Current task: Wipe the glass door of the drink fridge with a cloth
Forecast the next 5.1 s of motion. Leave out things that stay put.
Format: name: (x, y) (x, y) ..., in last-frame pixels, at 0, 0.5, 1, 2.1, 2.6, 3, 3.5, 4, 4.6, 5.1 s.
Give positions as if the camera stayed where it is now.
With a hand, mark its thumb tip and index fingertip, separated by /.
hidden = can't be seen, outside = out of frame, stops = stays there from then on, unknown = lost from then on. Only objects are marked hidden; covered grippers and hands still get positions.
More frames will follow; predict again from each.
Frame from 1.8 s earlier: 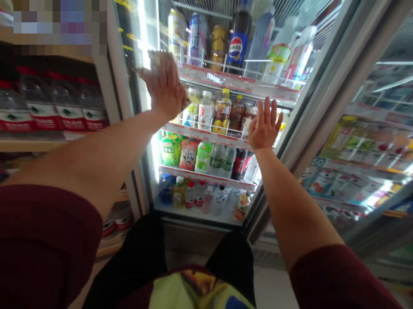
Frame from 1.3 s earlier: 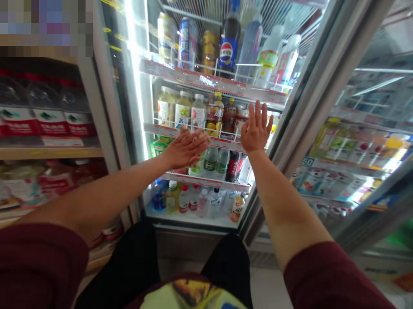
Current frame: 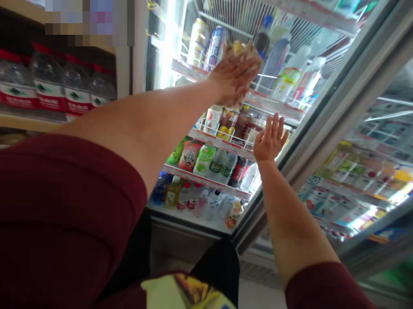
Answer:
beige cloth with brown spots: (239, 70) (193, 110) (167, 62) (204, 103) (215, 106) (245, 101) (245, 138) (277, 116) (223, 138) (249, 108)
left hand: (246, 92)/(258, 73) (205, 125)/(209, 107) (186, 70)/(178, 48) (214, 116)/(217, 95) (226, 118)/(233, 103) (259, 110)/(265, 91) unknown
right hand: (263, 134)/(267, 116) (263, 134)/(267, 116) (263, 134)/(267, 117) (262, 133)/(265, 117) (262, 133)/(266, 115) (263, 133)/(266, 117) (227, 143)/(231, 128) (271, 113)/(278, 93) (208, 145)/(202, 130) (238, 103)/(248, 80)

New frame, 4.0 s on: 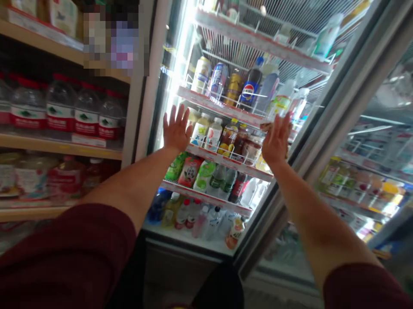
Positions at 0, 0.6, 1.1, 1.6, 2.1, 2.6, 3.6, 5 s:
beige cloth with brown spots: (274, 136) (225, 156) (249, 129) (206, 151) (247, 126) (274, 117) (212, 122) (273, 157)
right hand: (268, 133)/(273, 117) (211, 162)/(205, 148) (239, 125)/(247, 106) (196, 155)/(187, 141) (239, 127)/(242, 109) (264, 120)/(269, 100) (201, 125)/(200, 105) (263, 159)/(268, 142)

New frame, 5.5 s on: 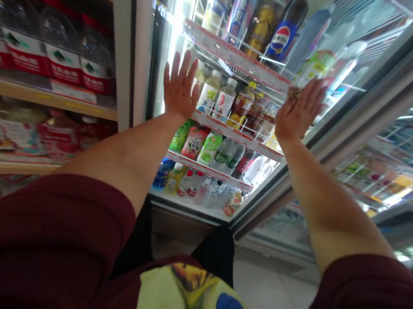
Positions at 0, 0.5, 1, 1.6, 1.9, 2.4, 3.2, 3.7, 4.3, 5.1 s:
beige cloth with brown spots: (299, 105) (272, 104) (246, 111) (252, 118) (241, 129) (241, 93) (245, 127) (238, 75) (225, 93) (199, 95)
left hand: (200, 86)/(194, 61) (200, 87)/(194, 62) (201, 88)/(195, 62) (255, 119)/(266, 101) (248, 133)/(259, 114) (249, 92)/(260, 73) (250, 138)/(264, 128) (251, 80)/(263, 49) (235, 104)/(249, 89) (212, 100)/(219, 73)
right hand: (289, 105)/(309, 85) (258, 107)/(259, 79) (236, 109)/(240, 82) (242, 114)/(236, 99) (296, 120)/(315, 100) (296, 121)/(310, 105) (295, 123)/(310, 106) (291, 124)/(309, 106) (293, 124)/(309, 107) (292, 127)/(308, 109)

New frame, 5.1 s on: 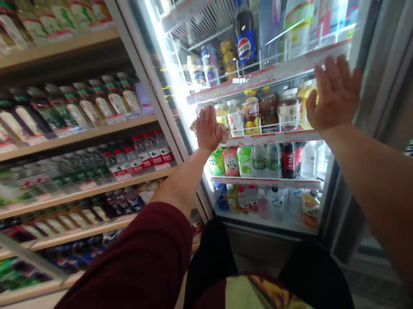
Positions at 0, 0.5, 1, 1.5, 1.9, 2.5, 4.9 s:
beige cloth with brown spots: (210, 129) (182, 99) (253, 131) (214, 116) (197, 142) (204, 164) (206, 70)
left hand: (219, 126)/(213, 107) (180, 82)/(171, 87) (260, 134)/(269, 117) (227, 119)/(226, 100) (204, 136)/(193, 125) (213, 159)/(204, 148) (224, 53)/(207, 33)

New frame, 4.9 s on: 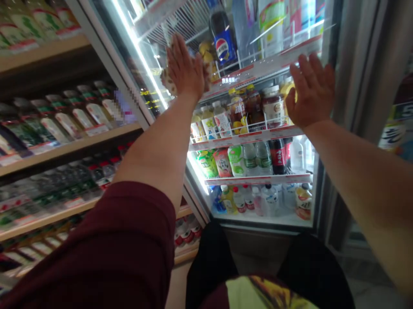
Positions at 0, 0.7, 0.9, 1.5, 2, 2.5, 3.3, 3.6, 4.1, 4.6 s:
beige cloth with brown spots: (186, 74) (256, 70) (263, 67) (172, 112) (176, 131) (208, 101) (245, 102) (195, 120) (182, 149) (232, 118)
left hand: (201, 56)/(181, 36) (285, 72)/(287, 40) (290, 67)/(299, 32) (175, 102)/(161, 88) (178, 115)/(168, 107) (217, 93)/(205, 75) (259, 104)/(268, 79) (205, 116)/(198, 96) (186, 139)/(171, 131) (247, 115)/(245, 92)

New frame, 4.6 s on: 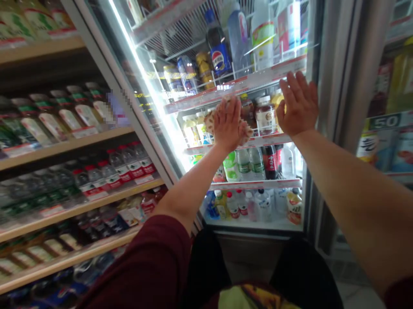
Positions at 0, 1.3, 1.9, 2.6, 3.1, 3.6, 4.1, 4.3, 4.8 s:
beige cloth with brown spots: (227, 124) (174, 131) (259, 89) (173, 103) (163, 124) (218, 65) (250, 67) (197, 65) (162, 130)
left hand: (241, 123)/(239, 101) (177, 121)/(162, 112) (273, 92)/(288, 66) (180, 94)/(164, 83) (164, 106)/(149, 104) (235, 56)/(225, 26) (264, 71)/(277, 39) (211, 64)/(204, 30) (171, 122)/(157, 109)

